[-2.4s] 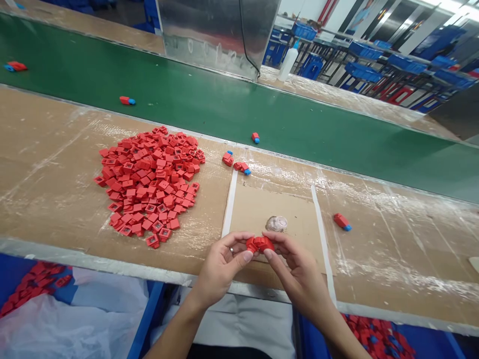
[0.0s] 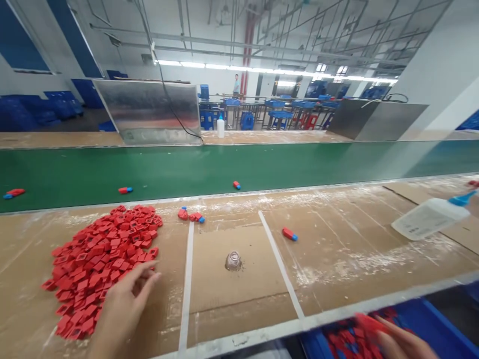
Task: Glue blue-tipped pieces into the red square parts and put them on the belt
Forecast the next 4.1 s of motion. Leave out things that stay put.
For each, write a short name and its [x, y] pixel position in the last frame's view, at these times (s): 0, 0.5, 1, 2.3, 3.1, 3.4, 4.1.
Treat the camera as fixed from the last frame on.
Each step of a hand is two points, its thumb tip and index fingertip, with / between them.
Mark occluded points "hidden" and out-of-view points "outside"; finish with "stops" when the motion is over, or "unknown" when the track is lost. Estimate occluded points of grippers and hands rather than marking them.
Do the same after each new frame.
red square part: hidden hidden [167, 273] hidden [213, 294] [213, 295] [211, 297]
red piece with blue tip: [237, 185] [237, 185] [252, 191] [271, 258] [261, 260] [260, 260] [262, 252]
left hand: [162, 276]/[161, 267] [155, 254]/[156, 256] [174, 275]/[178, 272] [208, 291]/[212, 285] [215, 300]/[216, 285] stops

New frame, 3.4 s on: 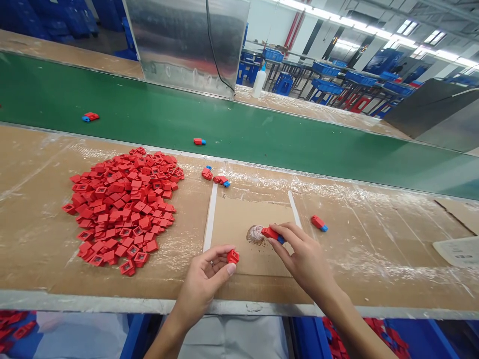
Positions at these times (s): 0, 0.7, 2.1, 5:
red square part: [233, 257] [231, 259] [235, 268] hidden
red piece with blue tip: [272, 234] [269, 229] [242, 265] hidden
left hand: [236, 264]/[235, 250] [233, 265]/[234, 250] [236, 271]/[243, 257] unknown
right hand: [274, 237]/[268, 229] [276, 232]/[273, 223] [246, 272]/[240, 266] [272, 157]/[269, 152]

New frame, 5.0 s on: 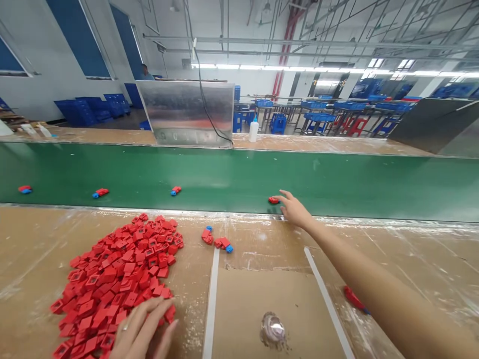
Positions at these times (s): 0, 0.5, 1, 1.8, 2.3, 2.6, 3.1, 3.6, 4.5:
red piece with blue tip: [274, 200] [289, 232] [307, 347] [303, 355] [301, 357] [300, 351] outside outside outside
right hand: [283, 206]/[278, 201] [288, 233]/[284, 227] [312, 350]/[299, 331] [306, 357]/[297, 339] [303, 358]/[293, 341] [301, 355]/[293, 337] outside/[295, 340] outside outside

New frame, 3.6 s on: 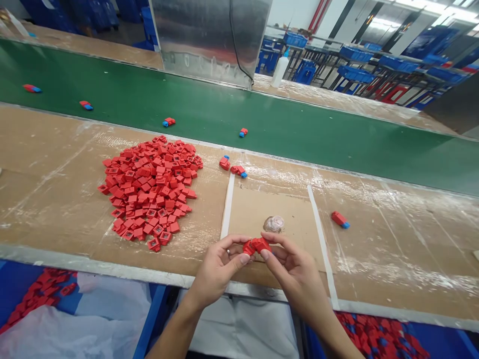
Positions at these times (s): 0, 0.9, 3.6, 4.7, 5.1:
red piece with blue tip: [261, 245] [258, 256] hidden hidden hidden
red square part: hidden hidden [213, 214] [256, 238] [250, 241]
red piece with blue tip: [243, 133] [243, 133] [348, 246] [306, 216] [295, 217]
left hand: [251, 255]/[252, 240] [252, 259]/[257, 249] [213, 215]/[217, 215] [260, 243]/[263, 232] [251, 246]/[250, 237]
right hand: [263, 250]/[260, 237] [260, 262]/[253, 258] [341, 250]/[335, 238] [304, 224]/[295, 213] [295, 223]/[289, 218]

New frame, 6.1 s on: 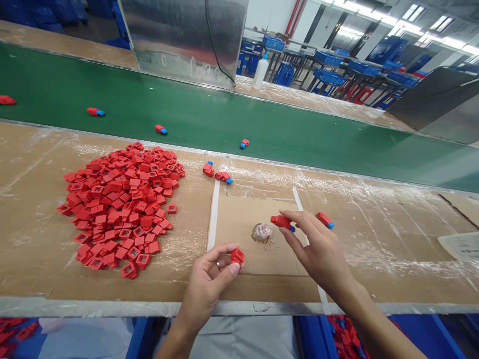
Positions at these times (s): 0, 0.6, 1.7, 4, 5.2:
red square part: [237, 257] [240, 258] [242, 266] hidden hidden
red piece with blue tip: [282, 222] [255, 256] [252, 267] hidden hidden
red square part: [172, 208] [172, 208] [172, 208] hidden [244, 259]
red piece with blue tip: [245, 144] [245, 144] [245, 144] [298, 156] [278, 230]
left hand: [239, 263]/[239, 248] [243, 267]/[243, 249] [247, 269]/[252, 258] unknown
right hand: [286, 225]/[279, 215] [260, 263]/[257, 245] [256, 273]/[249, 275] [295, 152]/[295, 153] [283, 236]/[274, 227]

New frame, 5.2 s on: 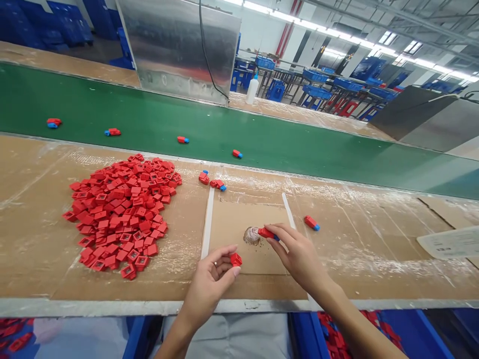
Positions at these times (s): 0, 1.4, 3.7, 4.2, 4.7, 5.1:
red piece with blue tip: [268, 233] [249, 261] hidden hidden hidden hidden
red piece with blue tip: [237, 154] [237, 154] [276, 162] [267, 169] [257, 178] [284, 213]
red piece with blue tip: [183, 140] [183, 140] [183, 140] [233, 141] [250, 154] [267, 167]
red square part: hidden hidden hidden hidden [196, 231] [223, 250]
right hand: [270, 237]/[263, 229] [251, 269]/[247, 255] [271, 159]/[273, 155] [228, 151]/[229, 148] [256, 173]/[255, 174] [291, 206]/[281, 206]

